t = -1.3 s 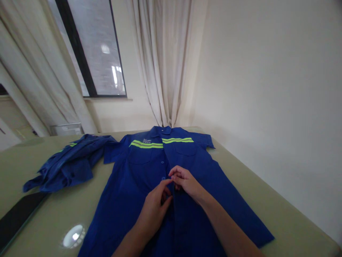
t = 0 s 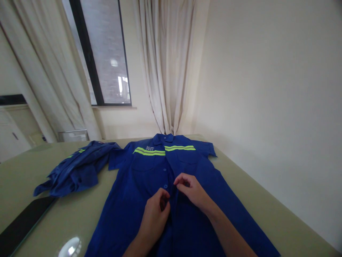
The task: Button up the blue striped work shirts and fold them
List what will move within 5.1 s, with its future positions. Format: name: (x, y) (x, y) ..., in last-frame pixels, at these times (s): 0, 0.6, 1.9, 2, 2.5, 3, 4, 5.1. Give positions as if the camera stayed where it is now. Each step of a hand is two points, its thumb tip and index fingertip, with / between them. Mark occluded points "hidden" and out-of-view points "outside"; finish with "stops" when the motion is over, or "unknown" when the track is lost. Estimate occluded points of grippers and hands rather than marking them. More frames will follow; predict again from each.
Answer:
left hand: (169, 202)/(172, 198) (166, 202)/(174, 199) (166, 206)/(170, 206) (167, 205)/(170, 206) (167, 200)/(167, 203) (169, 198)/(169, 203) (168, 206)/(171, 200) (165, 195)/(167, 196)
right hand: (176, 186)/(174, 186) (180, 191)/(176, 194) (172, 202)/(172, 201) (173, 202)/(172, 201) (168, 198)/(170, 201) (169, 204)/(170, 202) (180, 192)/(174, 190) (175, 184)/(175, 188)

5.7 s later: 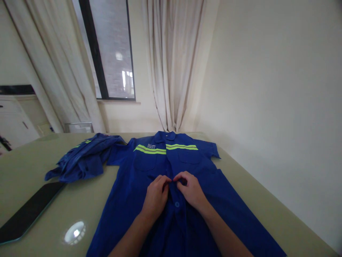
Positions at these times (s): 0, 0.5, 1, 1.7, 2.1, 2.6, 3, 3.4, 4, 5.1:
left hand: (166, 184)/(173, 184) (167, 184)/(172, 183) (170, 182)/(171, 180) (168, 181)/(169, 178) (171, 185)/(170, 176) (170, 187)/(172, 176) (166, 180)/(172, 176) (169, 180)/(169, 180) stops
right hand: (178, 184)/(172, 181) (174, 183)/(170, 183) (175, 182)/(170, 181) (180, 182)/(172, 185) (180, 180)/(170, 176) (181, 182)/(171, 178) (171, 182)/(172, 182) (176, 177)/(174, 177) (174, 177)/(172, 179) (173, 180)/(171, 179)

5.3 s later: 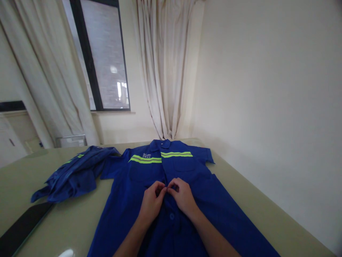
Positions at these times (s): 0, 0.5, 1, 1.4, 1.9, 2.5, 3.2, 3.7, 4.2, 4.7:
blue short-sleeved work shirt with reflective stripes: (168, 201) (168, 202) (168, 211) (171, 207) stops
left hand: (166, 187)/(167, 189) (164, 188)/(167, 191) (163, 221)/(160, 199) (163, 192)/(163, 194) (163, 195)/(164, 195) (161, 190)/(165, 188) (160, 190)/(164, 190) (162, 189)/(166, 189) (161, 191)/(165, 190) (164, 186)/(164, 189)

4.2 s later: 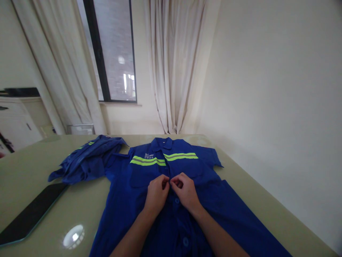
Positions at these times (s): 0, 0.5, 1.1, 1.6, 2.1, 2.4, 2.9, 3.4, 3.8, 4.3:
right hand: (172, 183)/(170, 182) (172, 183)/(170, 183) (172, 184)/(171, 182) (173, 183)/(172, 182) (175, 180)/(173, 182) (179, 171)/(179, 176) (179, 180)/(176, 178) (178, 180)/(177, 175) (183, 187)/(175, 182) (176, 178)/(174, 177)

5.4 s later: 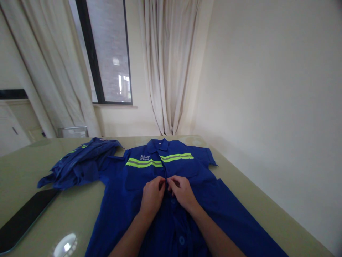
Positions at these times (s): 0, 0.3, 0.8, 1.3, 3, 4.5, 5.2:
blue short-sleeved work shirt with reflective stripes: (172, 199) (171, 200) (172, 200) (172, 200) (172, 211) (170, 213) (169, 213)
left hand: (164, 183)/(167, 184) (166, 180)/(168, 182) (166, 180)/(166, 182) (166, 184)/(170, 180) (165, 190)/(162, 177) (160, 189)/(162, 190) (160, 186)/(162, 187)

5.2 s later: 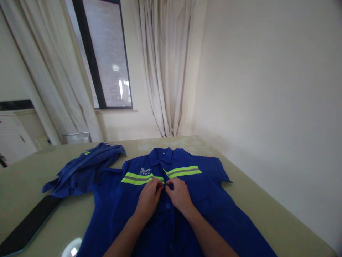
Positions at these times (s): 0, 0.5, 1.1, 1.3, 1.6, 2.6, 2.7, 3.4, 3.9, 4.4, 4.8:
left hand: (161, 186)/(163, 187) (161, 186)/(163, 186) (161, 186)/(163, 186) (160, 186)/(163, 185) (159, 184)/(161, 183) (162, 182)/(163, 181) (163, 184)/(164, 177) (164, 176)/(165, 175) (164, 174)/(167, 174) stops
right hand: (168, 186)/(165, 184) (169, 184)/(165, 181) (167, 187)/(163, 185) (166, 187)/(163, 185) (164, 181)/(162, 185) (166, 177)/(164, 181) (164, 174)/(164, 178) (172, 171)/(169, 173) (169, 175)/(166, 174) stops

